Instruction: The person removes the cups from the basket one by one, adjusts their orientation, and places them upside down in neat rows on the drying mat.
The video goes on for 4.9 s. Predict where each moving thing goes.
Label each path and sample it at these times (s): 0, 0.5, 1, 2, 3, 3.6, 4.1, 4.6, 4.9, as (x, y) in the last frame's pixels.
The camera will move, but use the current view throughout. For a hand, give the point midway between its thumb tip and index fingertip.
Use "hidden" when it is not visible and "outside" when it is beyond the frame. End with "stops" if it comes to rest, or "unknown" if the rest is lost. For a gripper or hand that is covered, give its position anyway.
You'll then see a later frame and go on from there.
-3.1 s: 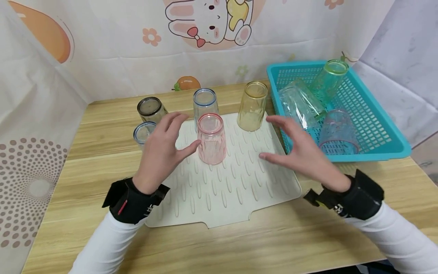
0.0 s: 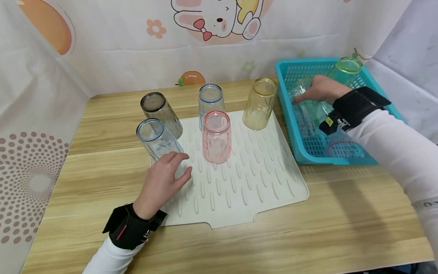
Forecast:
clear glass cup: (306, 107) (315, 111) (323, 101) (326, 83) (268, 121) (265, 131) (266, 128) stops
left hand: (192, 165) (194, 167) (193, 170) (191, 174) (185, 175) (183, 175) (186, 174) stops
right hand: (307, 96) (322, 93) (338, 83) (340, 61) (274, 103) (271, 116) (274, 115) stops

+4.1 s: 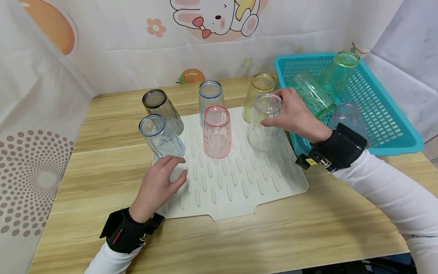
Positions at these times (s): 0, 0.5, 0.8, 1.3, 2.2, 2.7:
right hand: (272, 110) (275, 111) (275, 112) (279, 112) (321, 62) (345, 50)

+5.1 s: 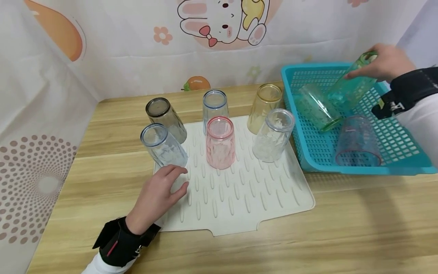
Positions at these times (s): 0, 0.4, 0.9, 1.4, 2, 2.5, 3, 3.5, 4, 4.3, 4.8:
green glass cup: (354, 82) (363, 74) (364, 72) (361, 86) (352, 119) (333, 147) (279, 177) (220, 195) (178, 200) (165, 199) (158, 199)
left hand: (189, 180) (189, 180) (184, 182) (178, 182) (172, 184) (168, 185) (165, 188) (157, 190) (150, 191) (146, 190) (139, 193)
right hand: (366, 60) (380, 49) (381, 47) (375, 68) (361, 105) (335, 140) (280, 174) (223, 195) (183, 210) (170, 212) (154, 207)

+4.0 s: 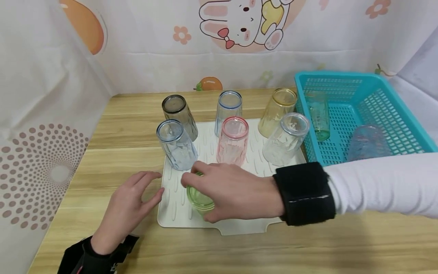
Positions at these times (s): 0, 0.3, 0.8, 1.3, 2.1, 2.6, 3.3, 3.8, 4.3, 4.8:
green glass cup: (202, 193) (186, 192) (175, 192) stops
pink glass cup: (369, 147) (369, 147) (369, 147) (369, 147) (369, 147) (369, 147) (369, 147) (369, 147) (369, 147) (417, 155)
left hand: (164, 185) (160, 184) (153, 186) (154, 185) (150, 174) (158, 154) (199, 158) (218, 172) (234, 189) (246, 200)
right hand: (199, 205) (186, 206) (169, 201) (165, 196) (175, 183) (252, 139) (373, 96) (398, 121) (382, 130) (370, 128)

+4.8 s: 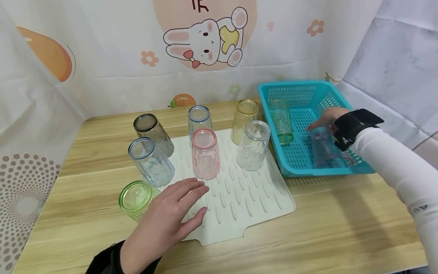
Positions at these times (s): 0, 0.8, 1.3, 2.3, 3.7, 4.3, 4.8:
pink glass cup: (329, 148) (327, 149) (327, 149) (338, 138) (317, 131) (268, 154) (230, 181)
left hand: (211, 202) (208, 206) (208, 203) (212, 204) (226, 184) (220, 194) (213, 204)
right hand: (322, 127) (312, 139) (315, 138) (334, 119) (316, 104) (264, 135) (227, 168)

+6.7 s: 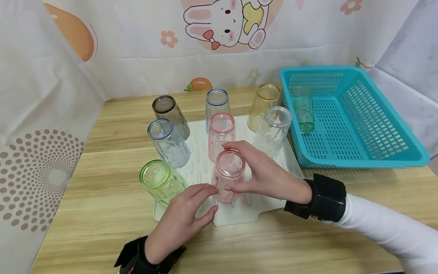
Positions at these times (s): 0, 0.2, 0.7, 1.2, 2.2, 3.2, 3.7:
green glass cup: (303, 110) (303, 110) (303, 110) (303, 110) (303, 109) (326, 107) (335, 100)
left hand: (221, 202) (221, 202) (221, 200) (228, 208) (253, 218) (263, 219) (261, 210)
right hand: (228, 168) (239, 162) (289, 119) (315, 99) (309, 110) (340, 115) (355, 114)

